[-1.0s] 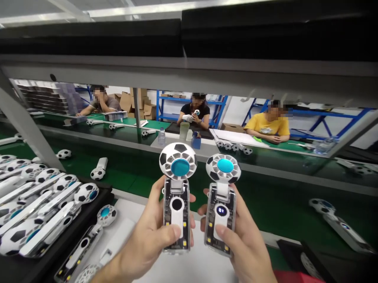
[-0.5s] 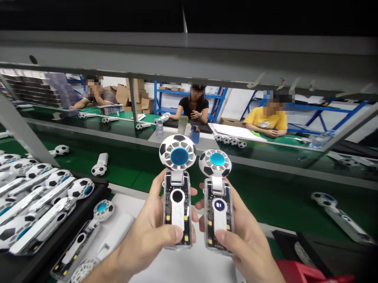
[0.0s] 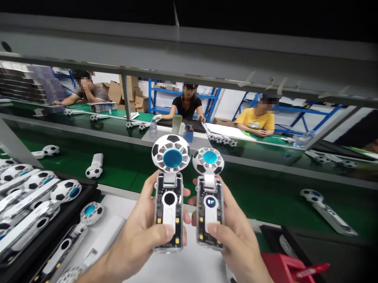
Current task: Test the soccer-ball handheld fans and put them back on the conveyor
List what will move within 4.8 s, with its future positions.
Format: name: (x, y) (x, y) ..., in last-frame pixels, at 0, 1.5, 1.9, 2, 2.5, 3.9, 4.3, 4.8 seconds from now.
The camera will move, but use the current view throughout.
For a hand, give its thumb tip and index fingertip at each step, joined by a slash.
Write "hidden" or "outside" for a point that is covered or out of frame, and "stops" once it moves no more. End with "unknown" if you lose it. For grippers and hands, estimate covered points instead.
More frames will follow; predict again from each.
soccer-ball handheld fan: (170, 193) (162, 188) (155, 183) (154, 181) (151, 179) (152, 257) (163, 206) (183, 191)
soccer-ball handheld fan: (210, 199) (258, 229) (229, 197) (226, 193) (209, 175) (269, 200) stops
left hand: (176, 222)/(170, 176) (162, 216)/(160, 170) (146, 205)/(148, 166) (145, 203)/(147, 165) (139, 199)/(145, 163) (165, 215)/(169, 221) (190, 197)/(181, 189) (212, 180)/(199, 180)
right hand: (211, 214)/(211, 176) (237, 237)/(225, 208) unknown

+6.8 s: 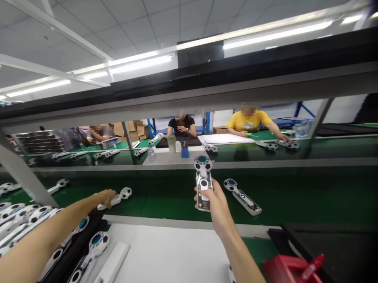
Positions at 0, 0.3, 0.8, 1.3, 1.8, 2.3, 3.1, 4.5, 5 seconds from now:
soccer-ball handheld fan: (203, 183) (211, 184) (193, 196) (164, 200) (158, 200) (163, 200) (171, 203) (241, 201) (195, 193)
soccer-ball handheld fan: (116, 199) (134, 183) (134, 212) (124, 212) (120, 200) (118, 198) (110, 200) (113, 190) (151, 191)
left hand: (130, 186)/(132, 185) (141, 181)/(141, 184) (128, 217)/(146, 201) (136, 238)/(149, 220) (140, 224)/(149, 209) (143, 220)/(149, 204) (135, 225)/(149, 196) (134, 189)/(129, 187) (156, 186)/(153, 184)
right hand: (201, 188)/(202, 178) (214, 189)/(211, 179) (211, 202)/(201, 184) (184, 218)/(175, 198) (167, 218)/(171, 196) (170, 212)/(173, 195) (169, 214)/(178, 190) (192, 190)/(193, 186) (189, 203)/(192, 196)

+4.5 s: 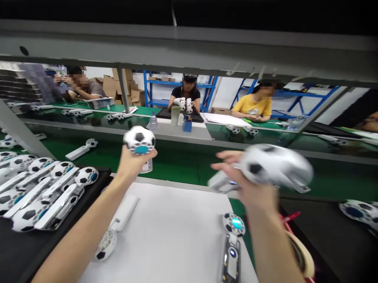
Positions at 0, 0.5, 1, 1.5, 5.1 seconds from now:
soccer-ball handheld fan: (260, 171) (201, 163) (207, 168) stops
soccer-ball handheld fan: (141, 148) (162, 156) (211, 161) stops
soccer-ball handheld fan: (233, 248) (233, 248) (237, 252) (242, 255) hidden
left hand: (157, 151)/(150, 148) (162, 153)/(157, 151) (182, 170)/(184, 163) (241, 237)/(236, 211) (102, 114)/(100, 109)
right hand: (211, 159)/(210, 155) (196, 170)/(198, 164) (234, 269)/(235, 256) (232, 265)/(235, 253) (208, 187)/(206, 182)

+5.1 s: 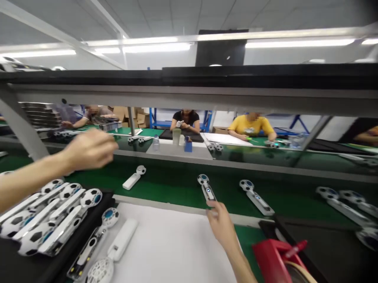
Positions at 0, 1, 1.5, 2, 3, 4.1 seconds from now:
soccer-ball handheld fan: (135, 178) (155, 193) hidden hidden (218, 178) (157, 163)
soccer-ball handheld fan: hidden (76, 167) (88, 161) (117, 166) (180, 189) (166, 185)
left hand: (113, 143)/(112, 139) (150, 174)/(151, 173) (112, 158)/(110, 156) (126, 162)/(127, 158) (173, 197)/(182, 193) (174, 200)/(171, 179)
right hand: (208, 211)/(206, 206) (165, 191)/(170, 191) unknown

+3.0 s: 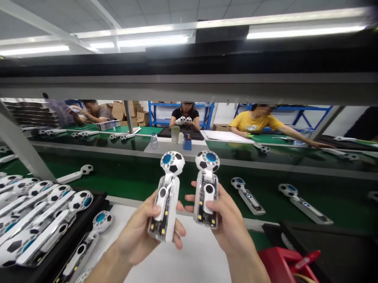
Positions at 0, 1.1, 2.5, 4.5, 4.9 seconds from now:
soccer-ball handheld fan: (207, 189) (175, 187) (180, 189) (220, 187) (190, 179)
soccer-ball handheld fan: (167, 197) (153, 189) (151, 187) (102, 188) (106, 192)
left hand: (163, 203)/(174, 197) (164, 205)/(163, 180) (159, 201)/(162, 182) (142, 184)/(135, 181) (144, 186)/(141, 184)
right hand: (205, 198)/(201, 179) (181, 203)/(183, 182) (183, 201)/(188, 179) (202, 174)/(202, 174) (183, 172)/(187, 171)

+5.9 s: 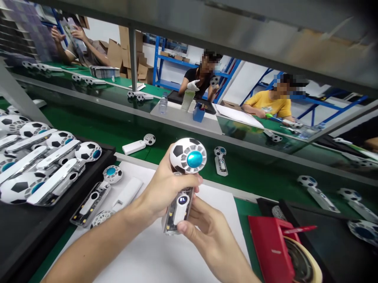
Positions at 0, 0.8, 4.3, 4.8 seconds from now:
soccer-ball handheld fan: (183, 187) (181, 166) (295, 181) (295, 181)
soccer-ball handheld fan: (139, 144) (139, 144) (268, 276) outside
left hand: (205, 181)/(193, 164) (189, 152)/(178, 133) unknown
right hand: (177, 221)/(170, 200) (186, 184)/(177, 170) outside/(247, 234) outside/(294, 256)

